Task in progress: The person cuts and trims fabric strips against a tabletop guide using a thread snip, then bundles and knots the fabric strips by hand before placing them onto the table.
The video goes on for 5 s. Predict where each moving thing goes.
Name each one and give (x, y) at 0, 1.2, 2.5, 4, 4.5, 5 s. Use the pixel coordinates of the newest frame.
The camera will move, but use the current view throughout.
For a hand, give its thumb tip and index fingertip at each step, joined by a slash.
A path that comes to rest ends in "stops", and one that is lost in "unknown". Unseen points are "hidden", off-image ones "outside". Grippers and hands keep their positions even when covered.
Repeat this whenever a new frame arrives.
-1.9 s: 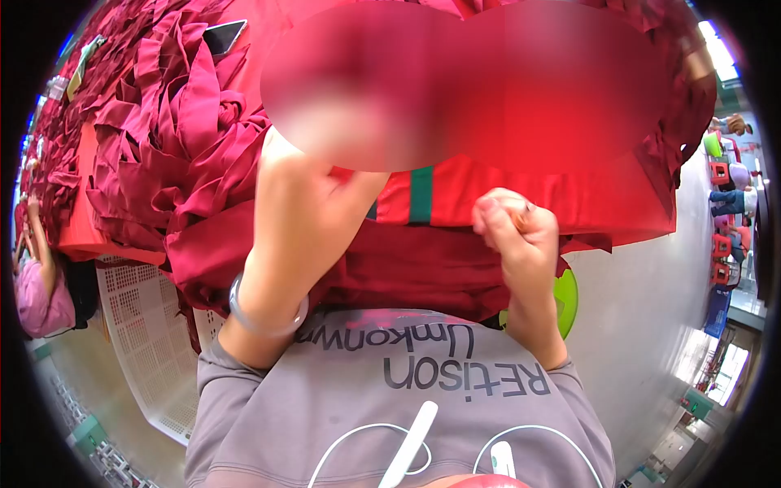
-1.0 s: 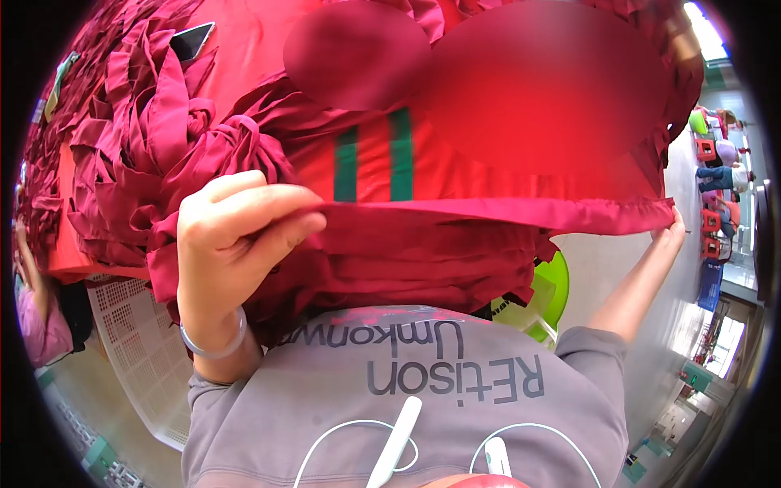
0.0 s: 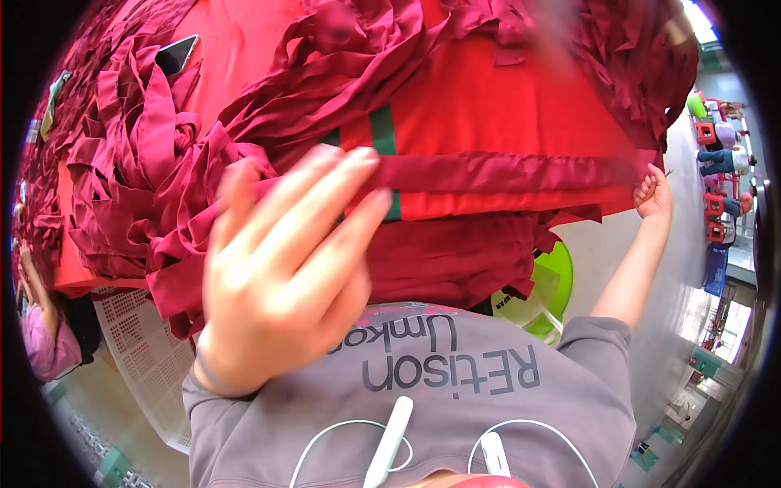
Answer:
orange-handled seam ripper: hidden (685, 199) (416, 201) (370, 211) (381, 219) (386, 224)
maroon fabric strip: (397, 172) (376, 238) (376, 199) stops
left hand: (324, 243)/(372, 204) (311, 282)/(275, 259) (369, 251)/(362, 200) (351, 237)/(350, 204) (357, 240)/(358, 206) (359, 241)/(364, 208)
right hand: (650, 160)/(654, 173) (672, 181)/(678, 171) (420, 227)/(430, 185) (373, 230)/(372, 199) (387, 243)/(382, 210) (391, 246)/(385, 215)

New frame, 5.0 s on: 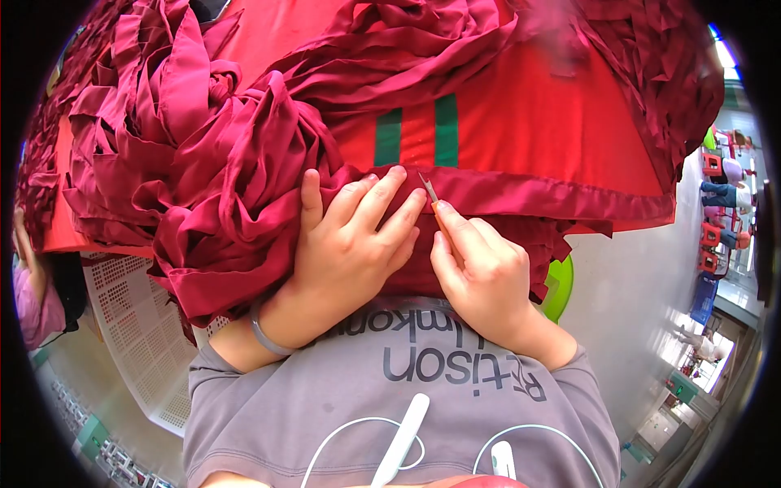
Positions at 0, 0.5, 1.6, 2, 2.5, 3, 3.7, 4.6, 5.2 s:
orange-handled seam ripper: (439, 215) (467, 156) (589, 234) (579, 197) (573, 124) hidden hidden hidden hidden
maroon fabric strip: hidden hidden hidden hidden (440, 166) (410, 169) (398, 180) (398, 176) (389, 180)
left hand: (406, 229)/(416, 194) (404, 229)/(418, 193) (455, 52)/(446, 16) (448, 88)/(442, 69) (399, 194)/(405, 188) (354, 168)/(364, 153) (341, 222)/(351, 209) (383, 205)/(387, 178) (367, 214)/(359, 181)
right hand: (441, 238)/(440, 205) (467, 185)/(461, 153) (553, 198)/(568, 236) (539, 175)/(519, 210) (616, 86)/(590, 78) (694, 208)/(691, 201) (673, 189)/(673, 188) (675, 210)/(680, 208) (683, 207)/(686, 221)

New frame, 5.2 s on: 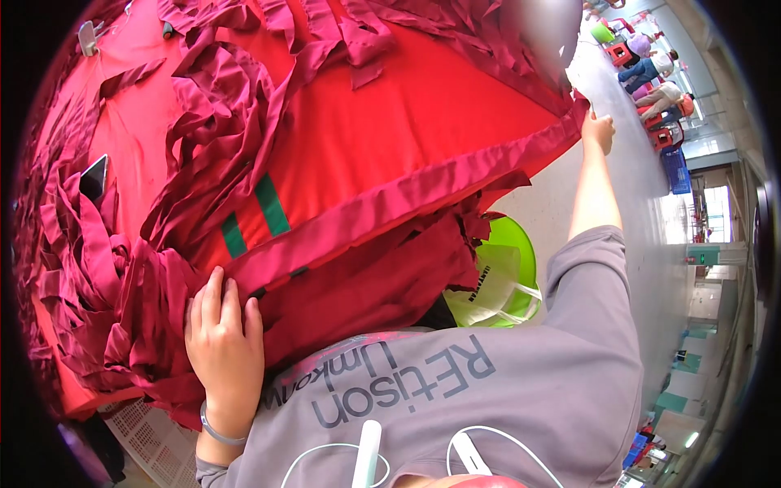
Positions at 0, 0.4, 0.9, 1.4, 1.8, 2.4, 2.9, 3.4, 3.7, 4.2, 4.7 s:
orange-handled seam ripper: hidden hidden (416, 194) (310, 259) (299, 275) (291, 275) (282, 275) (287, 279) (283, 254) (289, 276) (319, 235)
left hand: (246, 304)/(229, 282) (258, 298)/(240, 263) (282, 308)/(243, 270) (285, 312)/(253, 270) (302, 309)/(270, 271) (292, 305)/(263, 268) (280, 301)/(264, 275) (273, 302)/(263, 271) (273, 302)/(264, 275) (275, 304)/(268, 270) (276, 305)/(271, 272)
right hand: (590, 110)/(602, 121) (571, 105)/(571, 117) (415, 215)/(425, 170) (326, 289)/(306, 257) (315, 303)/(294, 270) (306, 297)/(284, 266) (297, 298)/(278, 269) (308, 299)/(284, 276) (290, 274)/(273, 246) (305, 299)/(284, 270) (316, 255)/(312, 221)

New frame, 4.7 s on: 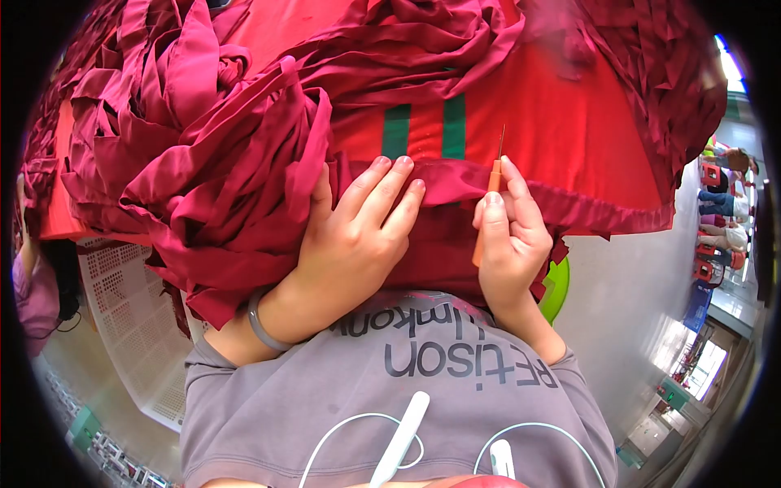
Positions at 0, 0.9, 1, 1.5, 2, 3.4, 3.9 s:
orange-handled seam ripper: (494, 183) (446, 211) (443, 200) (432, 168) (585, 176) hidden hidden
maroon fabric strip: (432, 179) (432, 180) (429, 177) (422, 182) (317, 269) hidden hidden
maroon fabric strip: hidden hidden hidden hidden hidden (425, 196) (439, 203)
left hand: (396, 224)/(416, 187) (394, 222)/(424, 187) (394, 222)/(425, 188) (396, 223)/(422, 194) (202, 301)/(205, 271) (401, 225)/(386, 209) (232, 175)/(194, 193)
right hand: (481, 200)/(491, 166) (450, 233)/(447, 197) (445, 219)/(445, 183) (441, 178)/(444, 169) (554, 157)/(579, 190) (670, 125)/(665, 113) (695, 204)/(693, 201)

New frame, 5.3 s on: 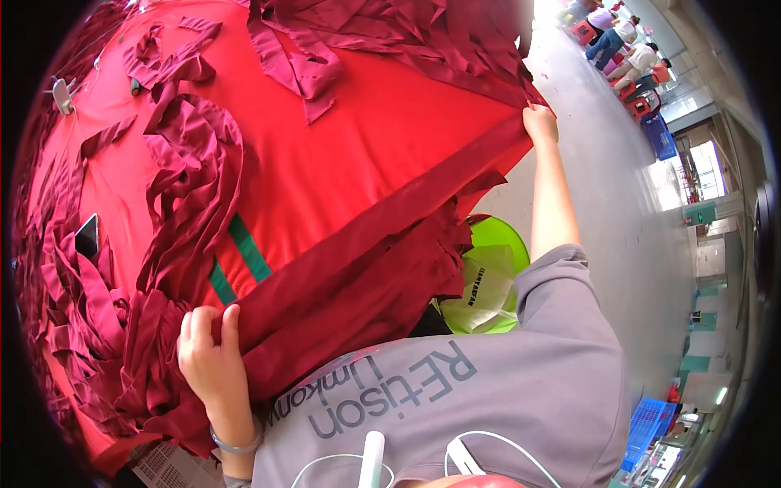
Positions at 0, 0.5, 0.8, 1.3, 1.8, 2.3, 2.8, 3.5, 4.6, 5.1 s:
orange-handled seam ripper: hidden (473, 100) (287, 284) (285, 305) (280, 305) (273, 301) (270, 306) (274, 308) (270, 280) (313, 251)
maroon fabric strip: (259, 305) (259, 295) (253, 297) (261, 294) (261, 294) (262, 292) (259, 294) (259, 295) (260, 291) (233, 391)
left hand: (227, 313)/(216, 319) (265, 337)/(260, 309) (260, 335)/(256, 304) (279, 337)/(264, 303) (287, 336)/(256, 299) (287, 339)/(253, 303) (282, 342)/(251, 308) (279, 336)/(252, 304) (273, 337)/(257, 306) (190, 431)/(180, 416)
right hand: (530, 110)/(527, 108) (464, 107)/(482, 97) (306, 303)/(287, 270) (298, 322)/(277, 301) (294, 318)/(274, 296) (283, 311)/(263, 289) (287, 322)/(266, 303) (289, 322)/(270, 303) (275, 288)/(262, 267) (293, 256)/(305, 257)

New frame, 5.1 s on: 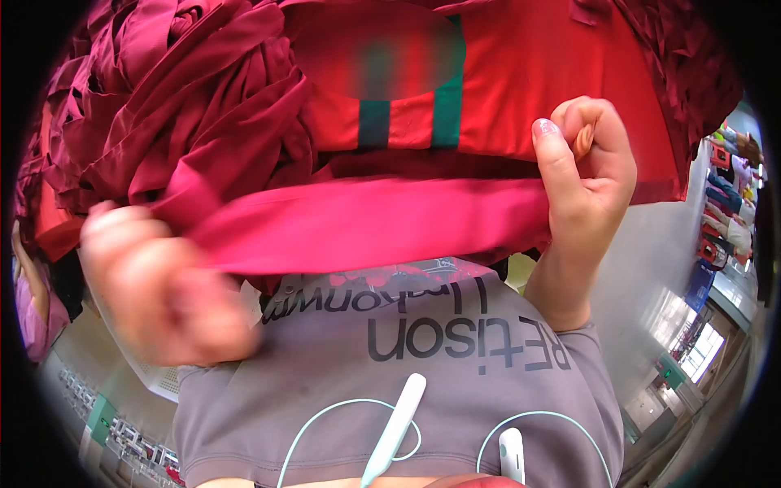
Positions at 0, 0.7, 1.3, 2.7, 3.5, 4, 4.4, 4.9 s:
orange-handled seam ripper: (585, 139) (593, 207) (622, 86) hidden (544, 97) (443, 146) (441, 144) (427, 151)
maroon fabric strip: hidden hidden (356, 100) (371, 113) (420, 120) (424, 119) (423, 118) (418, 120)
left hand: (187, 270)/(179, 231) (438, 40)/(428, 20) (280, 152)/(252, 108) (323, 130)/(326, 126) (383, 175)/(400, 122) (403, 189)/(419, 124) (400, 189)/(418, 126) (395, 180)/(400, 118)
right hand: (547, 119)/(568, 135) (549, 161)/(563, 207) (688, 82)/(680, 64) (702, 179)/(694, 179) (541, 130)/(557, 82) (441, 177)/(447, 135) (441, 173)/(449, 131) (427, 181)/(431, 138)

